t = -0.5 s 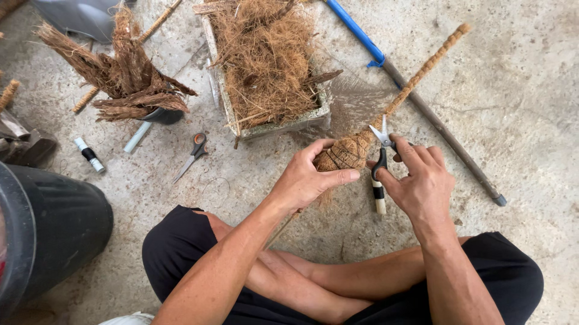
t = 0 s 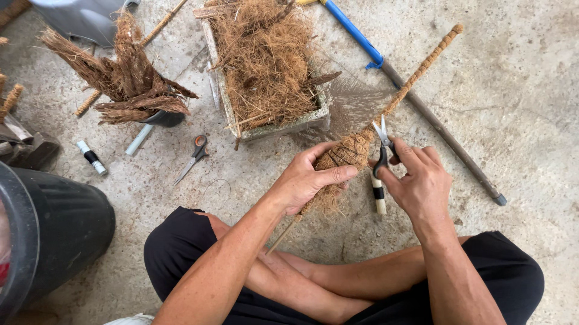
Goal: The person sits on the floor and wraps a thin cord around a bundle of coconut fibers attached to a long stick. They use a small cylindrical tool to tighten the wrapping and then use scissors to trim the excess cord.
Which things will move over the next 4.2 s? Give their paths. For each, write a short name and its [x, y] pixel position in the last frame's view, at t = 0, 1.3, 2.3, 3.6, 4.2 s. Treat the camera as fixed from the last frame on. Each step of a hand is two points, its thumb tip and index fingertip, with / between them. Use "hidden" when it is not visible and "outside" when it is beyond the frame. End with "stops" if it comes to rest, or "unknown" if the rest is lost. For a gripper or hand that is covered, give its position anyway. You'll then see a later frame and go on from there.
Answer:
left hand: [352, 172]/[344, 145] [353, 176]/[335, 135] [347, 178]/[338, 136] [326, 166]/[335, 129] [347, 175]/[332, 129]

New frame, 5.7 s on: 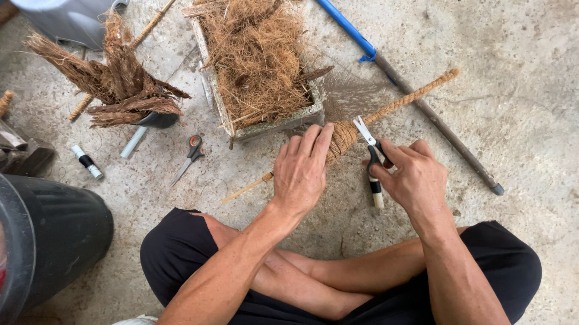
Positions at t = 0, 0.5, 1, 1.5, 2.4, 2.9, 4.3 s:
stick wrapped with coconut fiber bundle: [341, 137] [341, 142] [340, 139] [342, 135] [342, 133] [346, 135] [352, 143]
black-handled scissors: [373, 145] [368, 152] [370, 150] [373, 147] [379, 143] [380, 140] [402, 131]
left hand: [319, 158]/[327, 124] [312, 160]/[327, 126] [310, 158]/[326, 126] [336, 163]/[323, 125] [340, 163]/[318, 126] [348, 161]/[332, 136] [354, 170]/[337, 140]
right hand: [369, 164]/[382, 143] [364, 175]/[377, 150] [370, 173]/[378, 148] [373, 168]/[382, 144] [372, 164]/[382, 142] [375, 159]/[386, 137] [393, 146]/[408, 129]

